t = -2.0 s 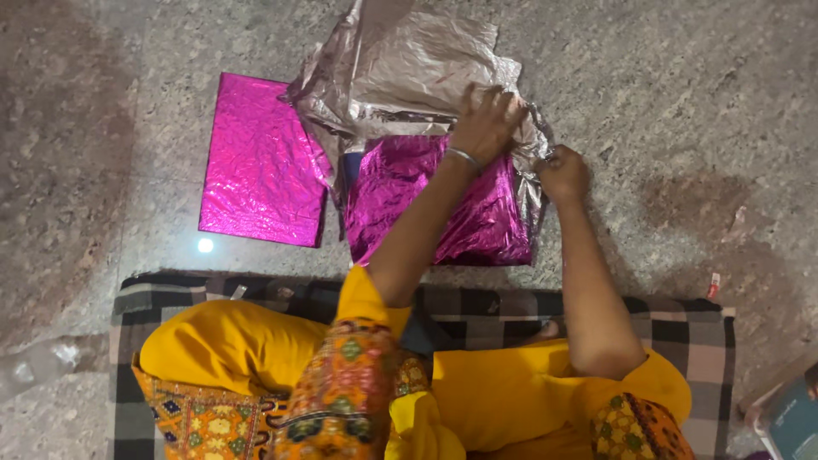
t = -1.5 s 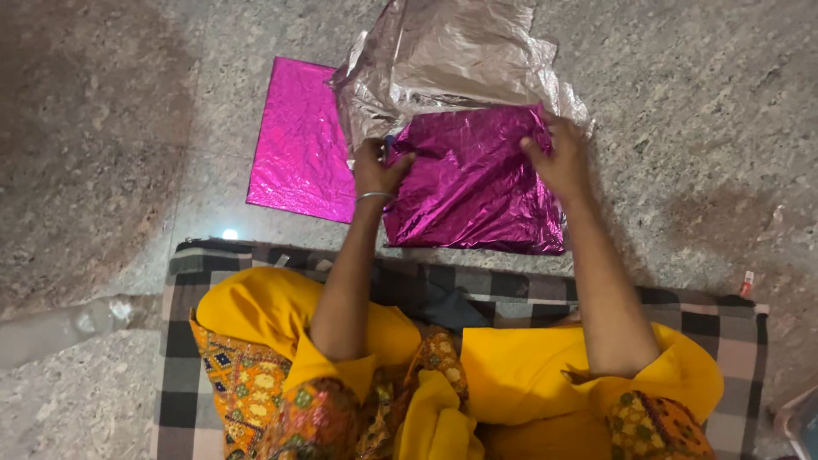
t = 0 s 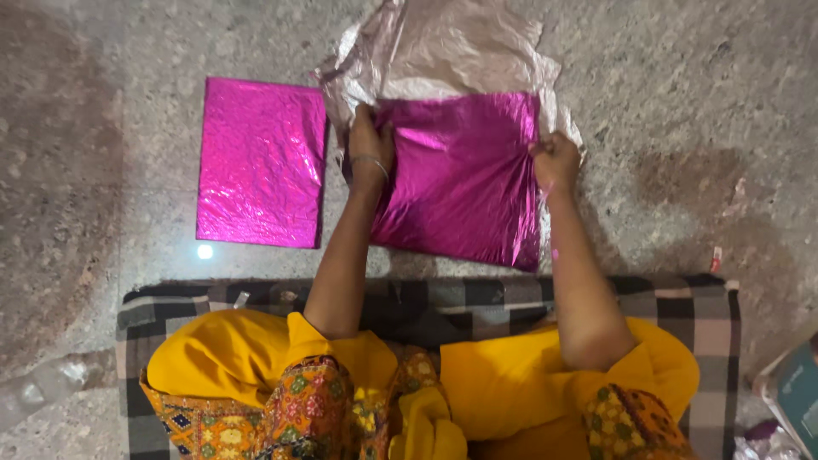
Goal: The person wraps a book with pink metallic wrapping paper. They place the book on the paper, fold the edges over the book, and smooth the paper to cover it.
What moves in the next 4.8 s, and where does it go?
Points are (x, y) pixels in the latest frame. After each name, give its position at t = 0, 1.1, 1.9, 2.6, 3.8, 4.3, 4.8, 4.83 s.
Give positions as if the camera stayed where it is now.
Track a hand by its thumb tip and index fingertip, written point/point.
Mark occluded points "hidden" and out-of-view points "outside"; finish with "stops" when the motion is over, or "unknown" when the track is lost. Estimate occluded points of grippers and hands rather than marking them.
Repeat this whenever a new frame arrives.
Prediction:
pink and silver metallic wrapping paper: (454, 138) (447, 138) (443, 133) (409, 130) (396, 134) (382, 143) (407, 147) (408, 149)
left hand: (388, 120)/(373, 114) (347, 179)/(340, 181) (330, 175)/(327, 172) (304, 197)/(294, 202) (467, 145)/(456, 103) (449, 154)/(457, 131) (504, 240)/(523, 216) (504, 240)/(521, 218)
right hand: (533, 143)/(537, 142) (525, 160)/(533, 148) (513, 182)/(512, 162) (505, 170)/(513, 148) (514, 141)/(518, 140) (504, 152)/(508, 153) (528, 194)/(524, 187) (527, 193)/(523, 187)

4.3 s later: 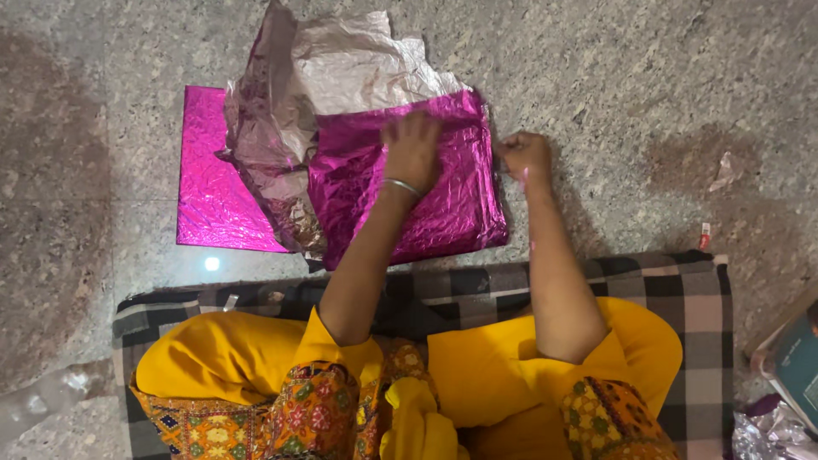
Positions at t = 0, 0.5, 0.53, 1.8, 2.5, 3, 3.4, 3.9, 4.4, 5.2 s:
pink and silver metallic wrapping paper: (377, 143) (402, 147) (403, 148) (392, 142) (395, 150) (387, 143) (392, 140) (383, 138) (382, 134) (402, 142)
left hand: (440, 150)/(447, 128) (498, 233)/(516, 210) (498, 233)/(515, 212) (364, 173)/(356, 137) (336, 157)/(331, 147) (352, 185)/(340, 185) (349, 178)/(340, 181) (406, 187)/(385, 145) (396, 179)/(358, 146) (345, 178)/(332, 168)
right hand: (497, 148)/(501, 149) (523, 189)/(519, 182) (522, 188)/(518, 182) (501, 153)/(508, 154) (413, 190)/(416, 153) (417, 183)/(417, 147) (417, 185)/(416, 151) (416, 182)/(415, 148) (429, 174)/(429, 136) (422, 178)/(422, 144)

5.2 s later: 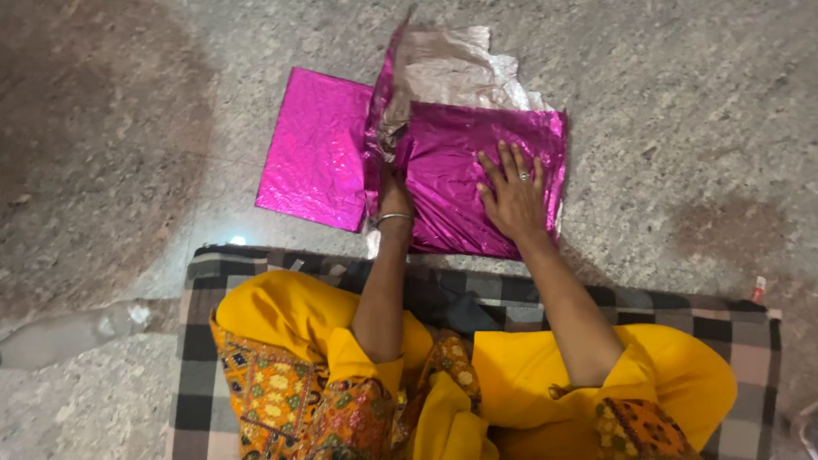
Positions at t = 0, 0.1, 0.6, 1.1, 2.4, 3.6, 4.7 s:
pink and silver metallic wrapping paper: (460, 151) (461, 149) (467, 165) (471, 185) (475, 186) (476, 179) (471, 174)
left hand: (399, 179)/(388, 168) (410, 177)/(401, 151) (463, 188)/(461, 141) (449, 206)/(461, 152) (438, 194)/(452, 180) (448, 190)/(463, 169) (452, 241)/(458, 235)
right hand: (477, 186)/(481, 154) (478, 186)/(481, 153) (484, 194)/(500, 147) (491, 214)/(500, 167) (513, 146)/(519, 142) (531, 127)/(538, 129) (564, 202)/(561, 198)

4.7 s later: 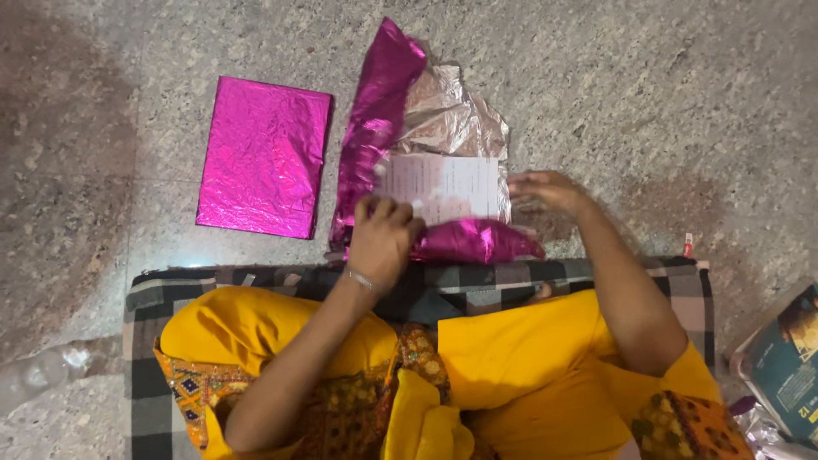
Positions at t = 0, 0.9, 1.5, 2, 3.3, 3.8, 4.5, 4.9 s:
left hand: (410, 236)/(416, 229) (401, 186)/(405, 176) (384, 149)/(399, 120) (367, 151)/(360, 130) (392, 183)/(389, 175) (356, 156)/(345, 160) (357, 160)/(347, 165) (354, 151)/(343, 153)
right hand: (513, 186)/(510, 182) (506, 157)/(492, 152) (491, 183)/(480, 169) (515, 157)/(484, 154) (511, 152)/(504, 157) (502, 148)/(496, 147) (508, 149)/(498, 145) (505, 152)/(498, 152)

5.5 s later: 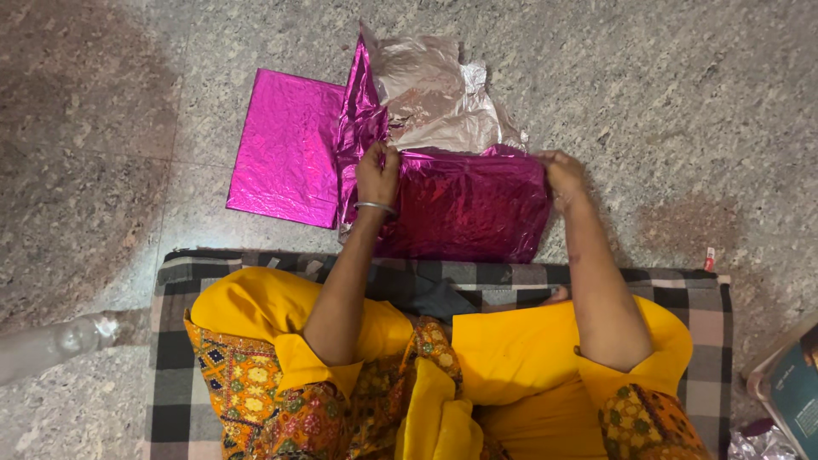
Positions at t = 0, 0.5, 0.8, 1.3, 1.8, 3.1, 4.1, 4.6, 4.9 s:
left hand: (391, 147)/(389, 160) (393, 138)/(386, 133) (409, 138)/(413, 125) (481, 175)/(459, 164) (467, 190)/(447, 172) (416, 204)/(410, 203) (463, 189)/(446, 148) (463, 204)/(446, 160) (455, 201)/(435, 159)
right hand: (536, 156)/(531, 155) (511, 173)/(509, 165) (513, 174)/(509, 170) (545, 134)/(531, 147) (475, 196)/(481, 164) (471, 210)/(479, 180) (472, 189)/(471, 175) (463, 188)/(485, 143) (466, 200)/(494, 167)

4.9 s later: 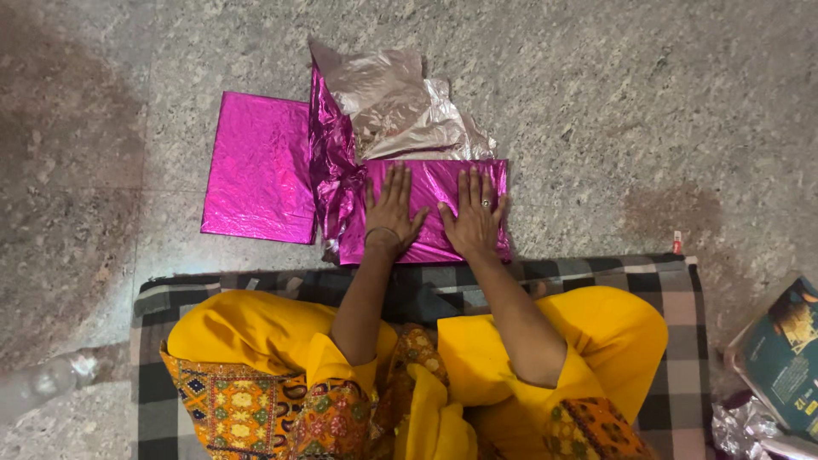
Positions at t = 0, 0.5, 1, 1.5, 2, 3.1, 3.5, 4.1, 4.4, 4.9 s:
pink and silver metallic wrapping paper: (409, 172) (411, 167) (406, 171) (399, 166) (406, 167) (416, 170) (401, 172) (459, 144) (508, 74) (454, 165)
left hand: (428, 208)/(405, 168) (405, 194)/(377, 156) (363, 186)/(331, 157) (310, 189)/(300, 189) (303, 183)/(298, 186) (305, 201)/(308, 204) (284, 206)/(292, 200) (412, 228)/(409, 215) (432, 193)/(430, 170) (417, 223)/(413, 193)
right hand: (439, 206)/(463, 172) (441, 201)/(467, 167) (444, 201)/(469, 169) (399, 232)/(403, 187) (385, 245)/(382, 199) (402, 252)/(377, 205) (415, 234)/(406, 214) (518, 174)/(489, 153) (487, 169)/(471, 155) (426, 240)/(437, 244)

